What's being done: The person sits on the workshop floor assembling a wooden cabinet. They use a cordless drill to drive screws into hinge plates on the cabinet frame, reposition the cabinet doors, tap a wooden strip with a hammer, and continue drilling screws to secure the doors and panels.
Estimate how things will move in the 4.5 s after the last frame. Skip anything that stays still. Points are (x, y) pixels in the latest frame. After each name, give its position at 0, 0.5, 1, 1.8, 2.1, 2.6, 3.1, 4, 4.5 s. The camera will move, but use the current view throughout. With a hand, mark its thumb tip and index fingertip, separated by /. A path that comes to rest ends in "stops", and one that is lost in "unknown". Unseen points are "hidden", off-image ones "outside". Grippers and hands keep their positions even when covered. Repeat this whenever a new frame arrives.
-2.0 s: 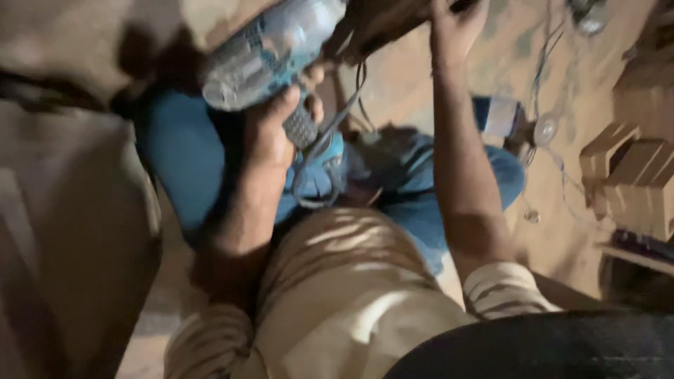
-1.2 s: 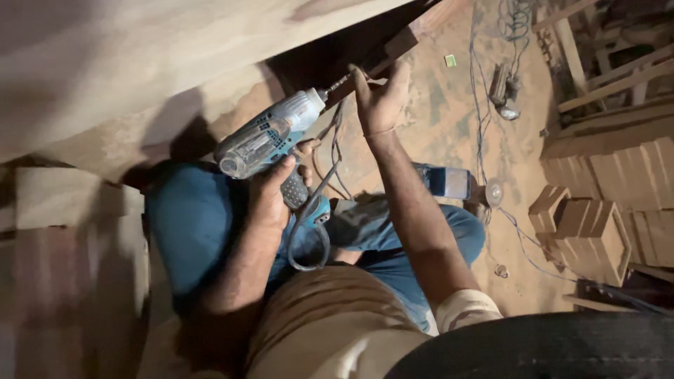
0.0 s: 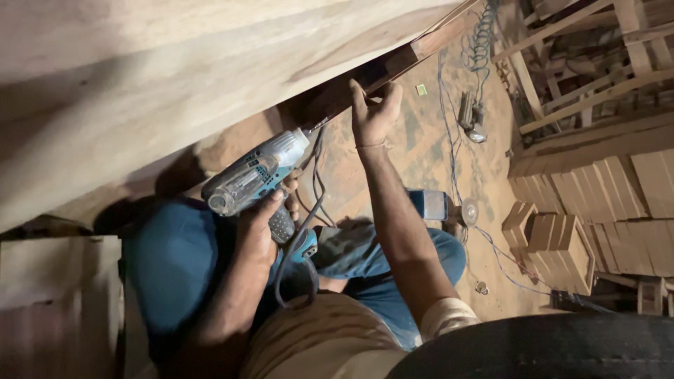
teal and grey power drill: (258, 175) (257, 176) (259, 176) (267, 112) (268, 118) (283, 122) (288, 121) (303, 112) (294, 117)
left hand: (281, 194)/(287, 178) (278, 193)/(284, 181) (280, 194)/(283, 177) (297, 121)/(291, 110) (295, 115)/(290, 102) (301, 117)/(300, 109) (302, 118)/(304, 111) (316, 121)/(314, 115) (306, 122)/(297, 104)
right hand: (352, 82)/(373, 86) (353, 79)/(376, 82) (352, 78)/(376, 79) (354, 78)/(376, 85) (354, 77)/(376, 79) (358, 77)/(376, 83) (357, 78)/(376, 84) (360, 78)/(379, 76) (360, 79)/(382, 73)

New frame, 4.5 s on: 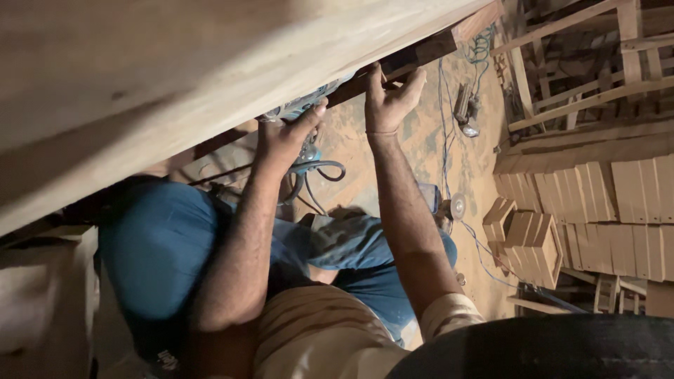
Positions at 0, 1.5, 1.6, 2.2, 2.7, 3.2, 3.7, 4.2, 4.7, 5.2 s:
teal and grey power drill: (305, 103) (317, 104) (317, 105) (322, 100) (326, 98) (324, 100) (326, 100) (326, 95) (319, 95) (331, 147)
left hand: (320, 110)/(309, 88) (331, 116)/(322, 98) (332, 117)/(322, 96) (340, 116)/(324, 88) (342, 117)/(327, 90) (346, 116)/(329, 90) (347, 113)/(331, 88) (346, 108)/(333, 93) (342, 116)/(334, 104) (352, 164)/(346, 147)
right hand: (377, 65)/(401, 62) (378, 65)/(399, 64) (377, 65)/(401, 61) (375, 64)/(397, 67) (377, 65)/(399, 66) (378, 66)/(401, 63) (377, 65)/(404, 60) (377, 65)/(395, 72) (372, 67)/(395, 70) (355, 188)/(350, 184)

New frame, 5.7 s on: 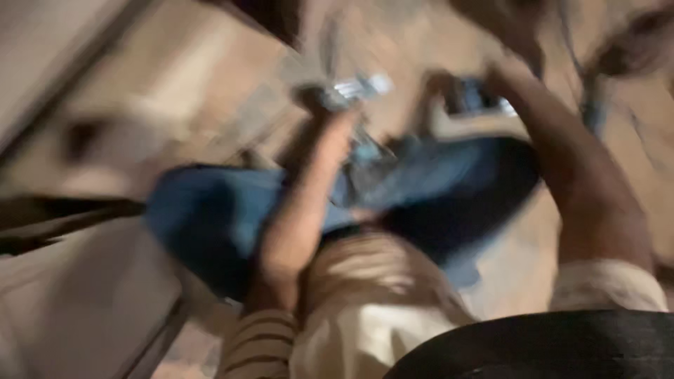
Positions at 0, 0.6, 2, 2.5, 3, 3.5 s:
teal and grey power drill: (350, 95) (356, 96) (351, 91) (301, 80) (267, 112) (332, 78)
left hand: (369, 95)/(371, 94) (383, 97)/(369, 88) (368, 100)/(366, 101) (320, 108)/(316, 94) (302, 162)/(295, 143) (356, 118)/(352, 105)
right hand: (466, 76)/(476, 75) (442, 93)/(446, 82) unknown

